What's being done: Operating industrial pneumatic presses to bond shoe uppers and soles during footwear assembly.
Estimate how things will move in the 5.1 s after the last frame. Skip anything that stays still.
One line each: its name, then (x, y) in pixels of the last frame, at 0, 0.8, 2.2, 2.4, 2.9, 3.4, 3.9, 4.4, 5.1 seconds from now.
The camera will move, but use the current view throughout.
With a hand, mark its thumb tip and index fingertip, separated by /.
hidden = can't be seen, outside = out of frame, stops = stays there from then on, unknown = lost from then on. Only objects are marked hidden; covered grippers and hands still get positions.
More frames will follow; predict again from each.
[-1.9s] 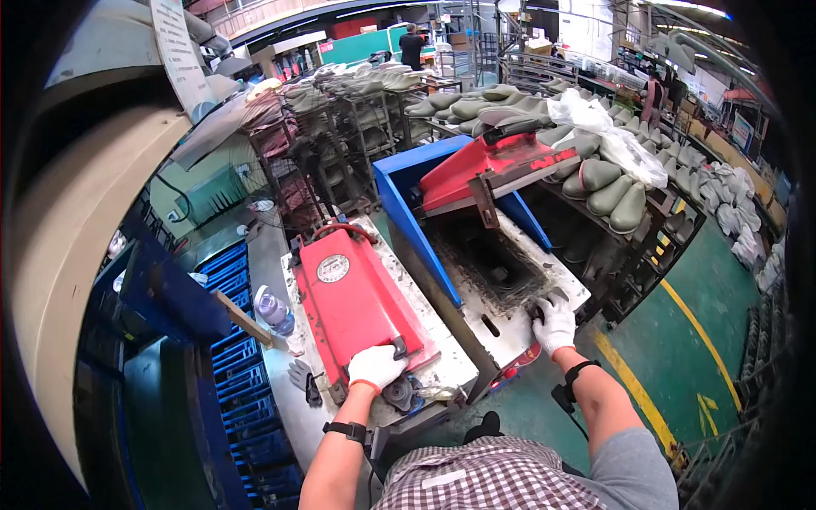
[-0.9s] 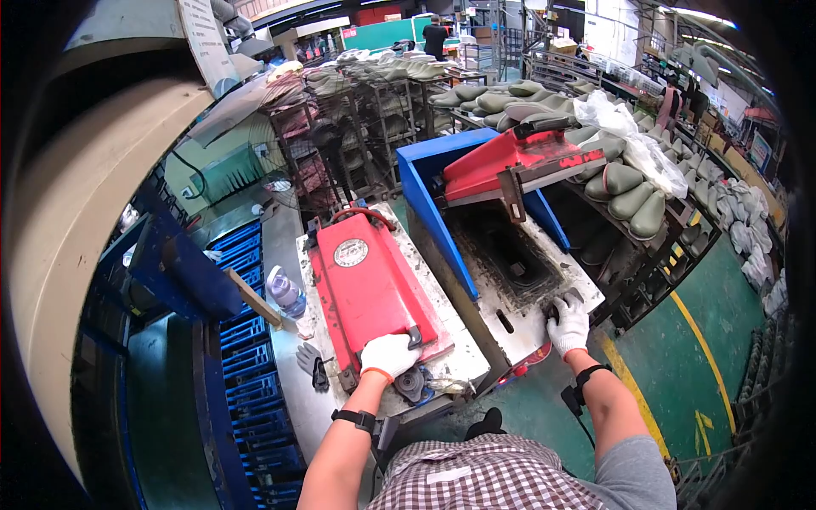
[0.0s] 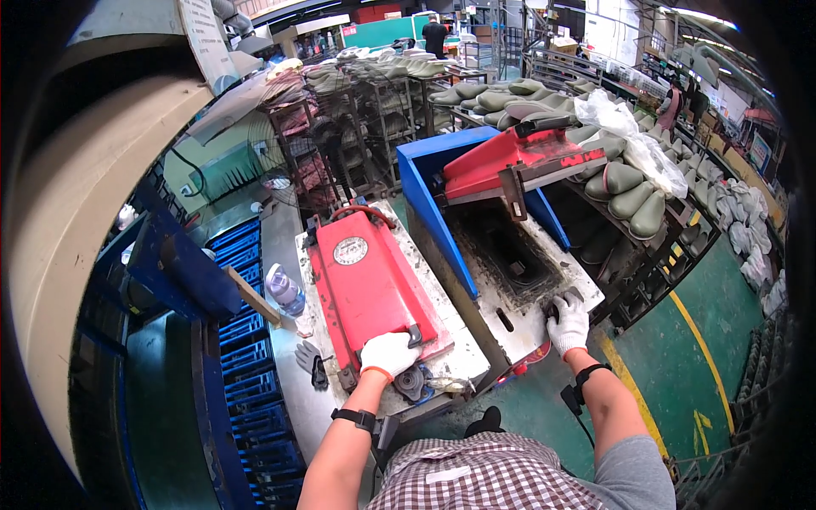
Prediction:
left hand: (420, 348)/(408, 349) (420, 350)/(406, 349) (421, 348)/(410, 346) (421, 349)/(409, 347) (421, 350)/(410, 348) (425, 349)/(413, 348) (400, 386)/(393, 373) outside outside
right hand: (554, 319)/(557, 300) (554, 319)/(557, 300) (437, 381)/(445, 383) (435, 391)/(443, 383) (435, 390)/(451, 382) (433, 391)/(439, 378) (442, 383)/(444, 373) (460, 372)/(461, 366) (446, 385)/(451, 376)

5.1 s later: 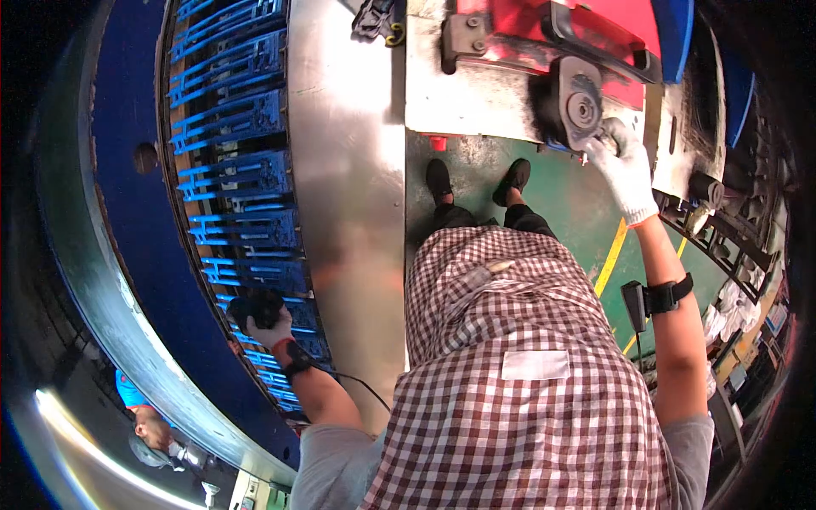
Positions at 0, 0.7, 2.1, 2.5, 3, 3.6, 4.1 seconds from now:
red press lid with white round label: hidden hidden hidden (690, 32) (654, 25) (669, 29) (669, 29)
metal latch lever with blue-taped base: (580, 108) hidden (377, 149) stops
metal latch lever with brass-colored handle: (704, 195) (704, 195) (704, 195) (704, 195) (643, 184) (658, 189) (667, 199)
black shoe on green last: (258, 309) (512, 51) (670, 65) hidden hidden hidden hidden
left hand: (245, 313)/(252, 297) (459, 188)/(447, 104) unknown
right hand: (585, 142)/(592, 134) (539, 203)/(568, 87) (691, 92)/(704, 83) (663, 209)/(652, 208) (671, 227)/(654, 212) (677, 184)/(675, 185) (682, 177)/(678, 178)

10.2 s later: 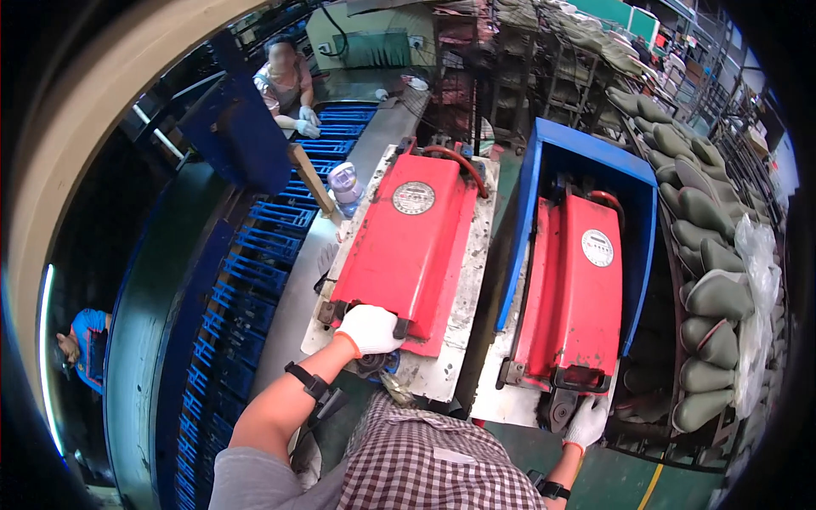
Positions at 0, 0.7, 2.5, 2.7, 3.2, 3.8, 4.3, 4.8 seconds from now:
black shoe on green last: hidden hidden (371, 259) (281, 274) (246, 290) (240, 275) stops
left hand: (403, 339)/(387, 332) (403, 342)/(377, 329) (304, 289)/(298, 252) (300, 305)/(334, 300) (255, 290)/(258, 294) (297, 351)/(281, 331) (301, 358)/(292, 338) (303, 361)/(296, 347)
right hand: (592, 397)/(595, 400) (595, 385)/(593, 392) (400, 275)/(421, 251) (345, 307)/(356, 283) (382, 333)/(385, 318) (381, 332)/(385, 323) (378, 332)/(383, 328) (381, 333)/(387, 330)

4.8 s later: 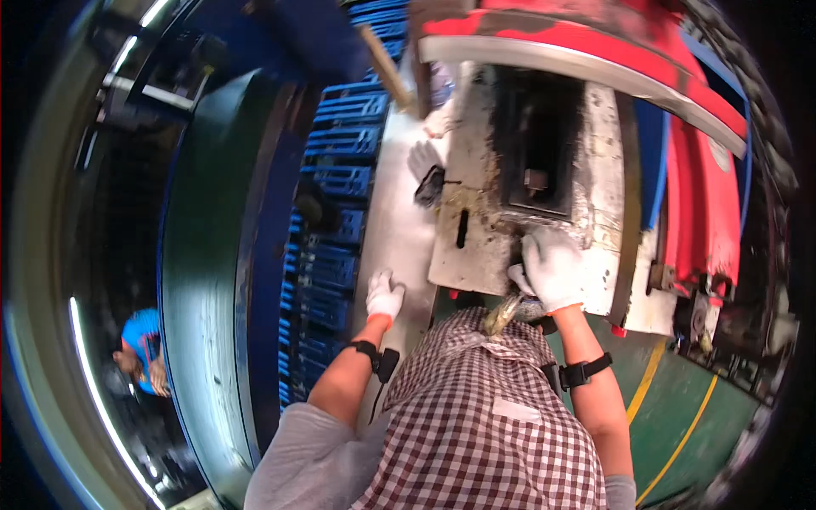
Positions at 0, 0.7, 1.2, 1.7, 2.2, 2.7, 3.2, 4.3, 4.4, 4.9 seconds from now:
left hand: (401, 286)/(389, 270) (375, 295)/(355, 282) (382, 295)/(353, 281) (385, 296)/(352, 281) (384, 297)/(350, 281) (386, 293)/(350, 278) (384, 290)/(356, 279) (375, 298)/(344, 293) (375, 297)/(348, 293) (368, 295)/(342, 293)

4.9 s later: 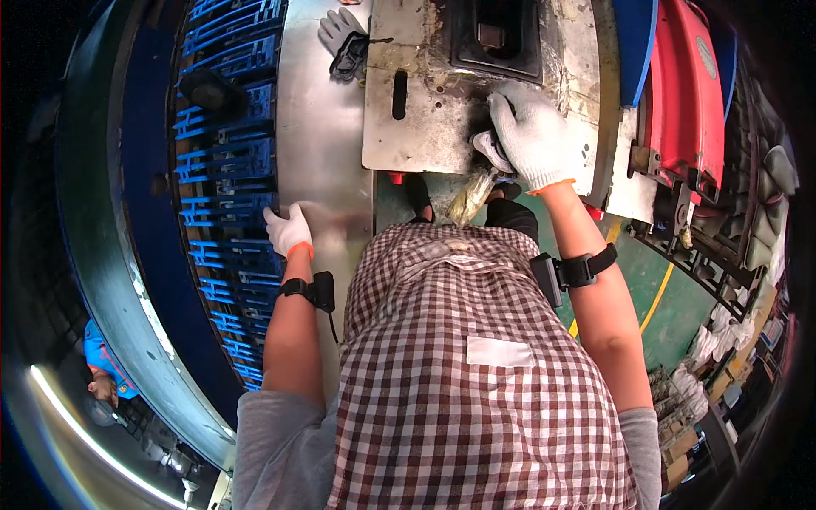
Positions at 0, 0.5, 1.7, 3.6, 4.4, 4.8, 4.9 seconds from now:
black shoe on green last: hidden hidden (245, 312) outside hidden hidden hidden
left hand: (294, 203)/(265, 210) (293, 204)/(271, 209) (251, 311)/(264, 327) unknown
right hand: (495, 98)/(496, 94) (496, 98)/(496, 93) (520, 99)/(522, 93) (454, 6)/outside (469, 223)/(454, 205) (427, 181)/(393, 178) (446, 188)/(418, 190)

